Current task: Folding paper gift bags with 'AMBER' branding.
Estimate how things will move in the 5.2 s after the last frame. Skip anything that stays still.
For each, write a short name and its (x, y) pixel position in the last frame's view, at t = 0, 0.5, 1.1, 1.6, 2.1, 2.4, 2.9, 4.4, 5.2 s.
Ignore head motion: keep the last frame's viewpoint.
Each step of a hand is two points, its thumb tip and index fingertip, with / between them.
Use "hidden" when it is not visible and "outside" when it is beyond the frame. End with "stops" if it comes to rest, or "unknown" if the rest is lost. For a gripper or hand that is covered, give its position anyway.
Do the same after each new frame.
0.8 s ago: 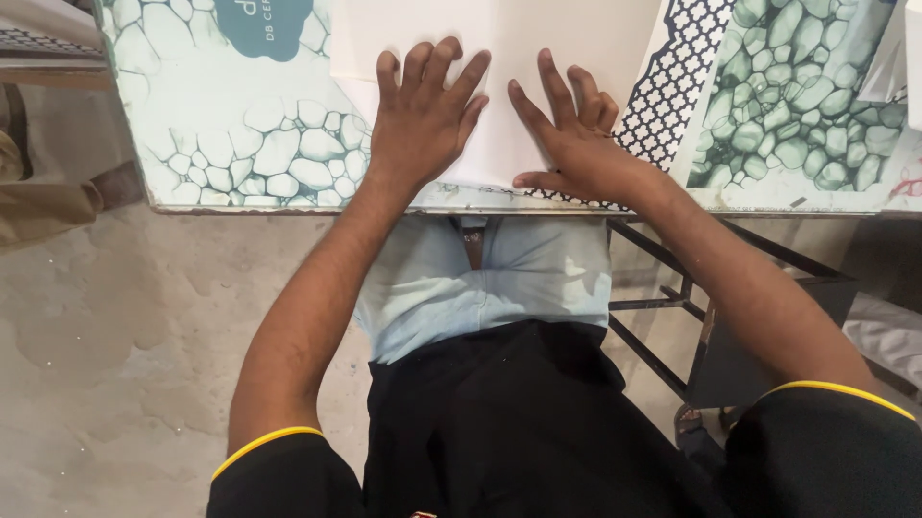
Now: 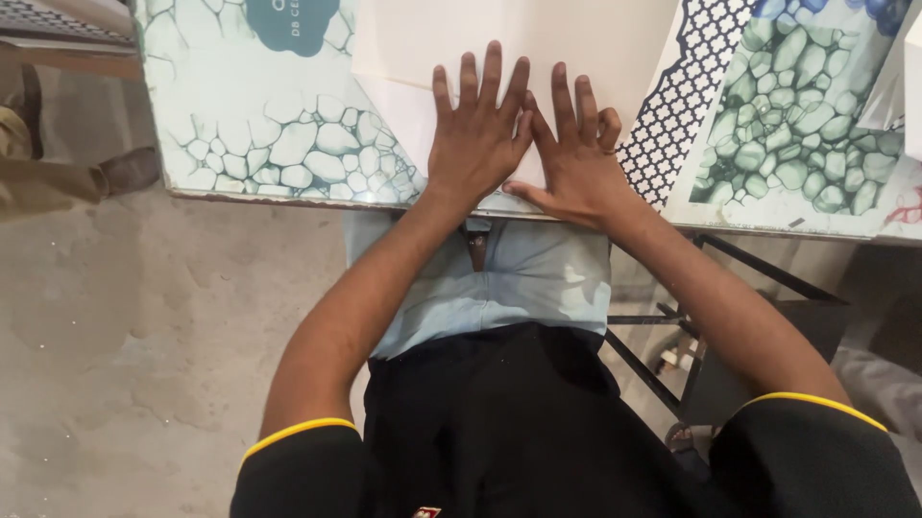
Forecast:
white AMBER paper gift bag with black pattern: (540, 86) (549, 85) (541, 125) (535, 131) (533, 129) (530, 129) (535, 124) (536, 103) (564, 95)
left hand: (525, 113)/(517, 57) (491, 126)/(491, 76) (479, 165)/(477, 123) (530, 13)/outside (511, 9)/outside outside (496, 57)/outside (400, 232)/(359, 213) (409, 187)/(391, 109)
right hand: (505, 191)/(530, 102) (507, 191)/(531, 99) outside outside outside (569, 5)/outside (535, 52)/outside outside outside

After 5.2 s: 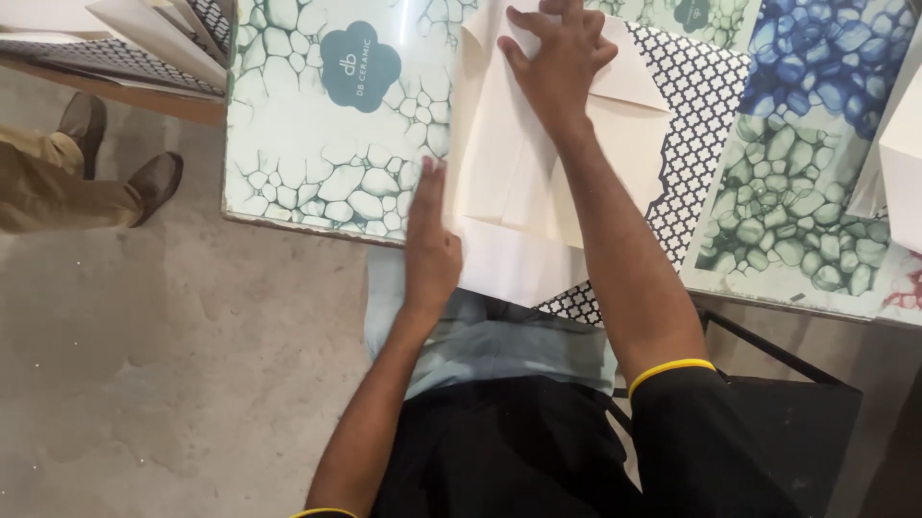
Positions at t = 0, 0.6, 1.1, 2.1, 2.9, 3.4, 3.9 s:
white AMBER paper gift bag with black pattern: (583, 165) (592, 158) (596, 165) (530, 171) (540, 158) (546, 148) (538, 214)
left hand: (442, 231)/(439, 163) (525, 240)/(523, 188) (560, 195)/(543, 123) (469, 271)/(470, 229) (542, 193)/(542, 129) (519, 244)/(507, 174) (488, 332)/(441, 298)
right hand: (505, 41)/(513, 8) (513, 17)/outside (537, 29)/(539, 4) (628, 77)/(616, 70) (543, 71)/outside (544, 56)/outside (690, 205)/(696, 189)

